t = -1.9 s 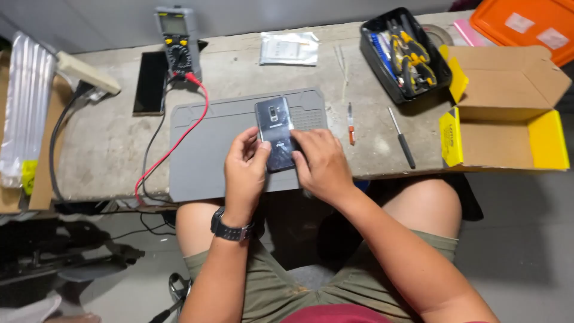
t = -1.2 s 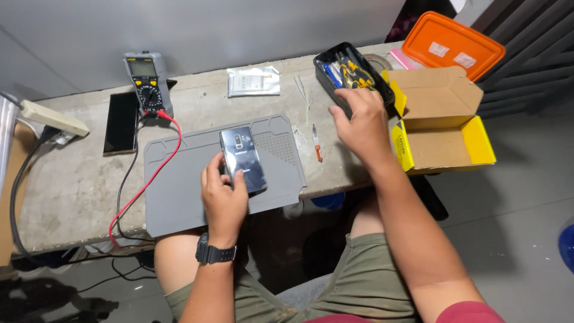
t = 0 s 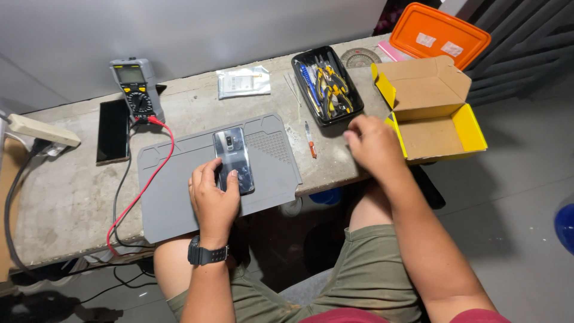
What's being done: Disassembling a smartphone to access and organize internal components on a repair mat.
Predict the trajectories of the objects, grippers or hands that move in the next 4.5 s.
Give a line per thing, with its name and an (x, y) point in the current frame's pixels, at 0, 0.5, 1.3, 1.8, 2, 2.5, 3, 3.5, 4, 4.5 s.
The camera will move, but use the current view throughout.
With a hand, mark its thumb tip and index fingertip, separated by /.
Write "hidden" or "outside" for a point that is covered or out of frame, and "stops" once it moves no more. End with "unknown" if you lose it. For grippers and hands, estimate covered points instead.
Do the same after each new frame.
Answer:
yellow and black pliers: (333, 84) (333, 84) (329, 76) (328, 79) (350, 83) (366, 148) (364, 141) (362, 139) stops
yellow and black pliers: (326, 93) (326, 93) (326, 93) (326, 93) (326, 93) (326, 93) (326, 93) (321, 78) (333, 52) (383, 120)
right hand: (348, 134)/(351, 128) (358, 110)/(358, 105) (323, 98)/(336, 86) (327, 97)/(329, 85) (350, 89)/(348, 74) (360, 157)/(362, 145) (360, 142)/(361, 136) (313, 90)/(320, 80) (344, 51)/(349, 42) (377, 132)/(379, 123)

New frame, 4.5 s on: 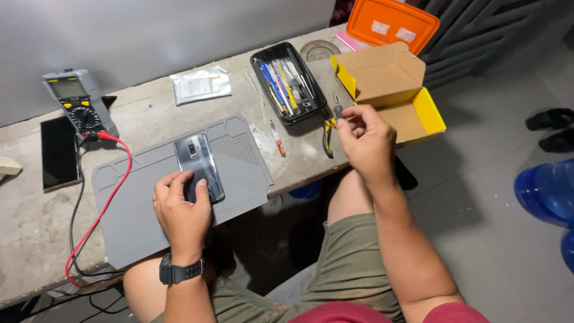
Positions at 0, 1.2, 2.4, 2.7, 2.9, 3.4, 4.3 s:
black plastic tool box: (288, 83) (290, 96) (265, 200) (262, 202) (260, 202) (261, 202) (273, 202)
yellow and black pliers: (342, 114) hidden (331, 127) stops
left hand: (202, 183)/(191, 175) (233, 189)/(220, 172) (222, 189)/(264, 183) (230, 188)/(249, 201) (228, 189)/(254, 199) (228, 188)/(256, 193) (242, 188)/(262, 190)
right hand: (342, 124)/(343, 114) (327, 99)/(325, 96) (273, 210)/(246, 223) (268, 204)/(250, 214) (279, 197)/(261, 213) (275, 197)/(258, 211) (272, 202)/(258, 218)

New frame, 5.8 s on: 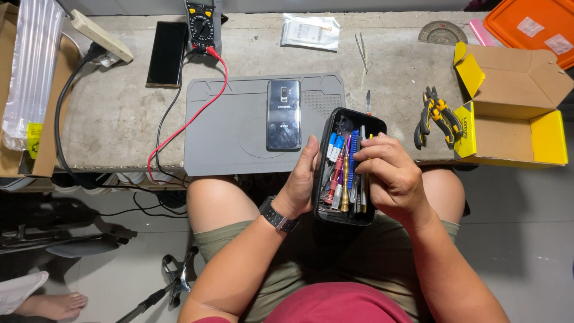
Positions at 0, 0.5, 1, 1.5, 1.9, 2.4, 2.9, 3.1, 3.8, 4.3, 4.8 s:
black plastic tool box: (349, 167) (347, 165) (345, 161) (350, 166) (344, 159) (336, 156) (338, 156) (339, 157) (335, 150) (332, 154) (330, 154)
small clear plastic bag: hidden hidden hidden hidden (350, 134) (350, 134) (346, 136) (353, 134) (321, 133) (325, 133) (313, 128)
left hand: (316, 141)/(350, 144) (317, 133)/(353, 144) (308, 135)/(345, 137) (316, 137)/(353, 138) (314, 141)/(342, 137) (326, 147)/(329, 139) (331, 151)/(331, 137) (331, 152)/(332, 137) (322, 146)/(328, 129) (321, 148)/(327, 129) (315, 148)/(331, 136)
right hand: (372, 162)/(357, 176) (374, 160)/(353, 158) (382, 164)/(375, 160) (347, 176)/(329, 168) (353, 176)/(358, 154) (360, 171)/(351, 156) (340, 164)/(357, 159) (355, 159)/(360, 161) (319, 171)/(327, 166) (344, 173)/(355, 159) (327, 182)/(335, 155)

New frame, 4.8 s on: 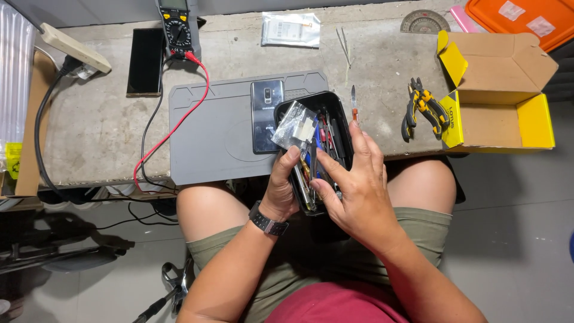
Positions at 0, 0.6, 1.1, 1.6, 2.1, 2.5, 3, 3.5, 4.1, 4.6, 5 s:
black plastic tool box: (316, 153) (316, 153) (315, 152) (315, 152) (321, 154) (327, 159) (317, 153) (319, 152) (319, 153) (319, 152) (349, 119)
small clear plastic bag: (295, 127) (294, 127) (294, 127) (300, 127) (311, 127) (328, 123) (350, 125) (387, 12) stops
left hand: (300, 147)/(315, 134) (290, 145)/(313, 132) (293, 146)/(314, 133) (294, 148)/(313, 131) (303, 149)/(313, 133) (291, 146)/(325, 139) (282, 135)/(313, 121) (285, 134)/(315, 122) (283, 135)/(311, 121) (285, 135)/(316, 123) (287, 141)/(323, 121)
right hand: (313, 181)/(319, 154) (308, 186)/(317, 155) (308, 185)/(317, 153) (365, 165)/(359, 141) (340, 146)/(335, 130) (327, 130)/(318, 121) (360, 135)/(353, 126) (332, 172)/(324, 177) (336, 156)/(337, 143) (346, 169)/(343, 151) (390, 126)/(383, 119)

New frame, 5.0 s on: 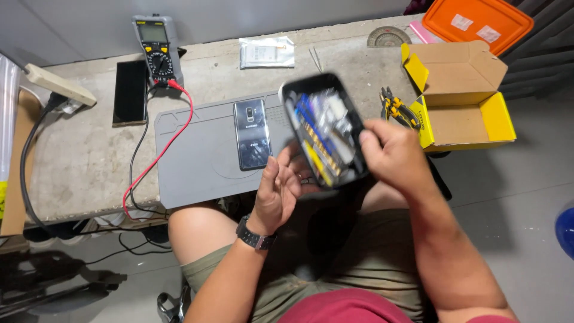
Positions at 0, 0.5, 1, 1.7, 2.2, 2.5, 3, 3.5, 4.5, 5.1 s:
blue-gray Samsung smartphone: (252, 134) (252, 134) (252, 134) (252, 134) (252, 134) (252, 134) (254, 129) (252, 124) (275, 131) (276, 133)
black plastic tool box: (326, 131) (361, 38) (342, 48) stops
clear plastic protractor: (388, 38) (388, 38) (388, 38) (385, 35) (350, 35) (303, 149) (302, 150) (306, 137) hidden hidden
left hand: (271, 157)/(304, 136) (295, 165)/(318, 152) (300, 172)/(316, 157) (314, 180)/(323, 161) (312, 176)/(318, 157) (245, 139)/(245, 126) (271, 141)/(229, 119) (244, 135)/(219, 115) (247, 132)/(236, 108) (247, 133)/(239, 111)
right hand: (366, 134)/(359, 129) (392, 37)/(394, 42) (383, 31)/(382, 16) (378, 53)/(388, 28) (371, 42)/(337, 27) (294, 133)/(286, 123) (298, 136)/(290, 120) (299, 123)/(296, 110) (281, 158)/(278, 116) (282, 159)/(280, 116)

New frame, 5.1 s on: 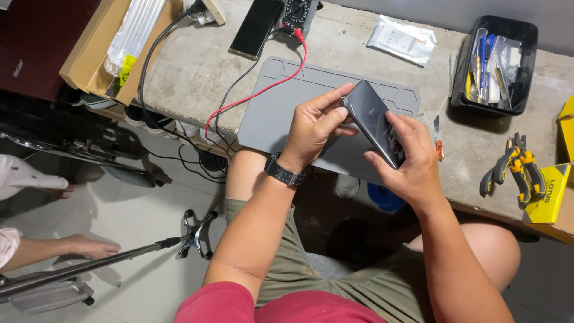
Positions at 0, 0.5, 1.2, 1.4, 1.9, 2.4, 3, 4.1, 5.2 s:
blue-gray Samsung smartphone: (374, 124) (368, 123) (355, 124) (355, 123) (353, 123) (352, 124) (351, 124) (356, 125) (356, 122)
left hand: (345, 111)/(348, 86) (355, 119)/(350, 79) (347, 124)/(333, 77) (342, 122)/(324, 75) (349, 129)/(319, 82) (351, 128)/(316, 84) (352, 129)/(317, 84) (357, 132)/(325, 85) (362, 129)/(325, 80)
right hand: (367, 153)/(390, 110) (361, 151)/(378, 115) (358, 152)/(364, 120) (360, 151)/(363, 124) (365, 149)/(364, 127) stops

